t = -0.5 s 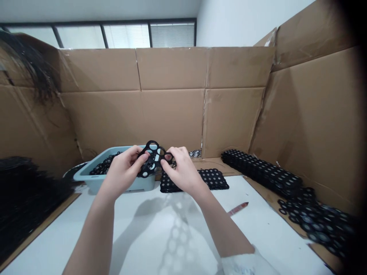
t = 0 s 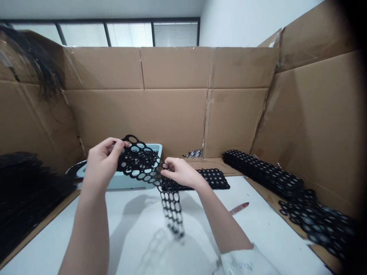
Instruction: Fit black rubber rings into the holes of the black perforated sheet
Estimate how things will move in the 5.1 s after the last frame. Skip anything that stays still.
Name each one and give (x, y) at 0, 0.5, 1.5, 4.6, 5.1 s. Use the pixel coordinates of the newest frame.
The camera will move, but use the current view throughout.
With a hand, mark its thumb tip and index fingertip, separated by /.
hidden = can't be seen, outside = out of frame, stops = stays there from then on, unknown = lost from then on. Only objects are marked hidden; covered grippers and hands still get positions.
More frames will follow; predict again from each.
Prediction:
black perforated sheet: (159, 179) (164, 166) (123, 163) hidden hidden
left hand: (124, 142)/(127, 146) (127, 148)/(130, 150) (45, 153)/(54, 149) unknown
right hand: (164, 171)/(169, 172) (181, 165)/(179, 165) (179, 158)/(180, 157) (216, 146)/(232, 131) (202, 175)/(207, 166)

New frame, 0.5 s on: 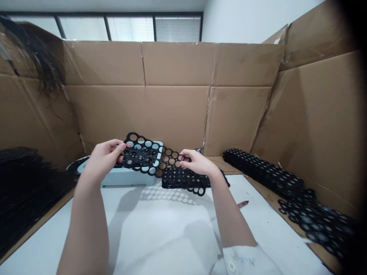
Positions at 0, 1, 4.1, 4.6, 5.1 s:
black perforated sheet: (165, 163) (125, 159) hidden hidden hidden
left hand: (128, 145)/(130, 147) (45, 148)/(55, 144) unknown
right hand: (182, 163)/(180, 162) (180, 156)/(181, 155) (218, 145)/(234, 130) (202, 173)/(208, 165) (200, 168)/(207, 163)

